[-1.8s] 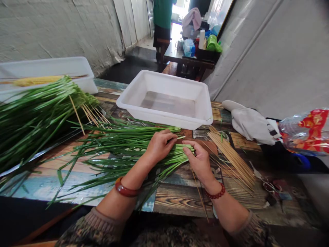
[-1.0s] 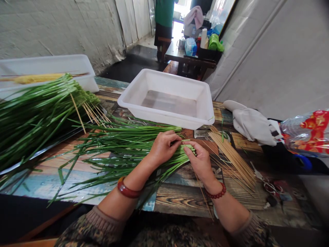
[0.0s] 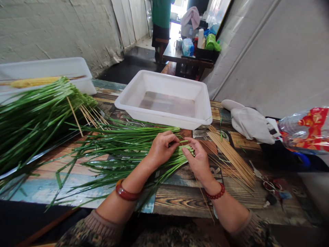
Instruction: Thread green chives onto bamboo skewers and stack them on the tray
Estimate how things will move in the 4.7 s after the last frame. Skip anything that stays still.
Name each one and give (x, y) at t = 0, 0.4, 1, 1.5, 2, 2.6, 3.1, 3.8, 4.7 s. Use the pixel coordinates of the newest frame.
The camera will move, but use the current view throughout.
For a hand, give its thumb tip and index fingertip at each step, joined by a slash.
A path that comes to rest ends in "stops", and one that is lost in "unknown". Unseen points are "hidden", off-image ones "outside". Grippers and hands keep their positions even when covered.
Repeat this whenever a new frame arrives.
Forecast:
left hand: (177, 142)/(179, 145) (178, 143)/(179, 146) (178, 143)/(180, 147) (178, 143)/(179, 148) (178, 142)/(179, 146) (179, 143)/(179, 147) (170, 135)/(173, 135) (168, 138)/(168, 139) (170, 137)/(173, 138)
right hand: (183, 149)/(184, 140) (183, 149)/(185, 140) (183, 149)/(185, 139) (183, 149)/(184, 139) (183, 149)/(183, 137) (183, 149)/(183, 137) (184, 147)/(183, 143) (190, 144)/(183, 142) (183, 148)/(182, 142)

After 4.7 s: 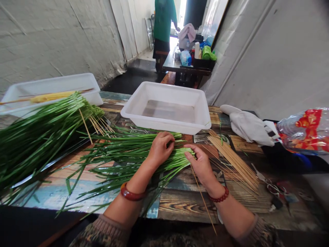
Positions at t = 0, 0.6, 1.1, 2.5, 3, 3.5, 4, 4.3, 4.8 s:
single green chive stalk: (176, 141) (179, 141) (180, 143) (181, 146) (182, 146) (183, 146) (182, 146) (183, 146) hidden
left hand: (172, 142)/(175, 143) (179, 142)/(180, 144) (180, 144)/(183, 143) (181, 145)/(183, 148) (181, 146)/(184, 149) (181, 147)/(184, 149) (181, 147)/(183, 149) (181, 147)/(183, 150) (183, 150)/(186, 150)

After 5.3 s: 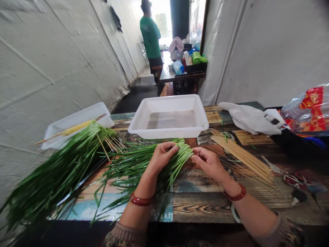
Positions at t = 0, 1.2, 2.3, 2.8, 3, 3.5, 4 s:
bamboo skewer threaded with chives: (176, 160) (101, 190) (102, 195) (113, 185) (115, 184) (120, 181) (118, 183)
left hand: (180, 148)/(180, 151) (89, 163)/(109, 162) (100, 171)/(117, 161) (101, 164)/(119, 159) (106, 163)/(122, 159) (108, 160)/(123, 159) (113, 169)/(130, 155)
right hand: (192, 156)/(189, 154) (115, 151)/(128, 160) (118, 157)/(123, 166) (133, 152)/(139, 159) (135, 152)/(139, 159) (141, 150)/(145, 156) (139, 150)/(143, 156)

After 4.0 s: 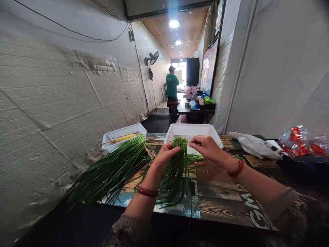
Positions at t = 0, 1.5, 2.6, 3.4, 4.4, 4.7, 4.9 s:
bamboo skewer threaded with chives: (178, 161) (182, 163) (194, 161) (205, 162) (200, 172) (205, 170) (205, 170)
left hand: (182, 148)/(184, 146) (182, 147)/(181, 149) (188, 150)/(185, 145) (197, 175)/(201, 157) (193, 183)/(195, 166) (203, 167)/(203, 160) (205, 169)/(205, 164)
right hand: (190, 144)/(191, 148) (193, 147)/(195, 151) (202, 144)/(204, 148) (217, 151)/(216, 156) (209, 159)/(208, 163) (214, 157)/(208, 162) (216, 157)/(208, 162)

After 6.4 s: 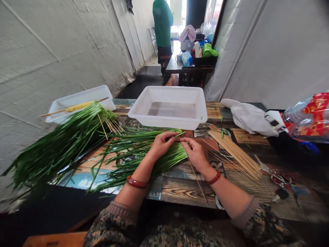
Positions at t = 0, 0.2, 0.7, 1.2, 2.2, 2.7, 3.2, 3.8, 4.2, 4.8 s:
single green chive stalk: (177, 136) (177, 137) (175, 137) (177, 139) (176, 137) (177, 139) (178, 141) (179, 144) (178, 142) (176, 141)
left hand: (176, 139)/(179, 137) (176, 138)/(179, 138) (173, 139)/(178, 138) (176, 139)/(179, 140) (176, 139)/(178, 140) (176, 140)/(178, 142) (176, 141)/(177, 145) (178, 144)/(181, 147) (178, 144)/(178, 148) (174, 141)/(176, 143)
right hand: (183, 143)/(180, 141) (183, 143)/(179, 140) (184, 146)/(179, 139) (183, 145)/(178, 140) (183, 146)/(177, 140) (183, 146)/(177, 141) (183, 146)/(182, 138) (186, 142)/(182, 142) (195, 135)/(183, 138) (182, 145)/(180, 145)

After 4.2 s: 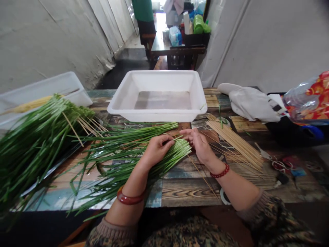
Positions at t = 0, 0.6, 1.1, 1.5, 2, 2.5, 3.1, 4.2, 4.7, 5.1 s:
bamboo skewer threaded with chives: (174, 154) (167, 159) (165, 162) (166, 161) (165, 162) (166, 163) (146, 161) hidden outside hidden
left hand: (174, 141)/(175, 146) (170, 139)/(172, 140) (148, 132)/(151, 129) (157, 137)/(157, 132) (151, 140)/(154, 128) (108, 165)/(109, 157) (162, 148)/(165, 141) unknown
right hand: (194, 129)/(180, 133) (180, 141)/(177, 142) (180, 143)/(179, 146) (179, 143)/(178, 146) (179, 143)/(178, 146) (182, 143)/(180, 142) (179, 136)/(168, 130) unknown

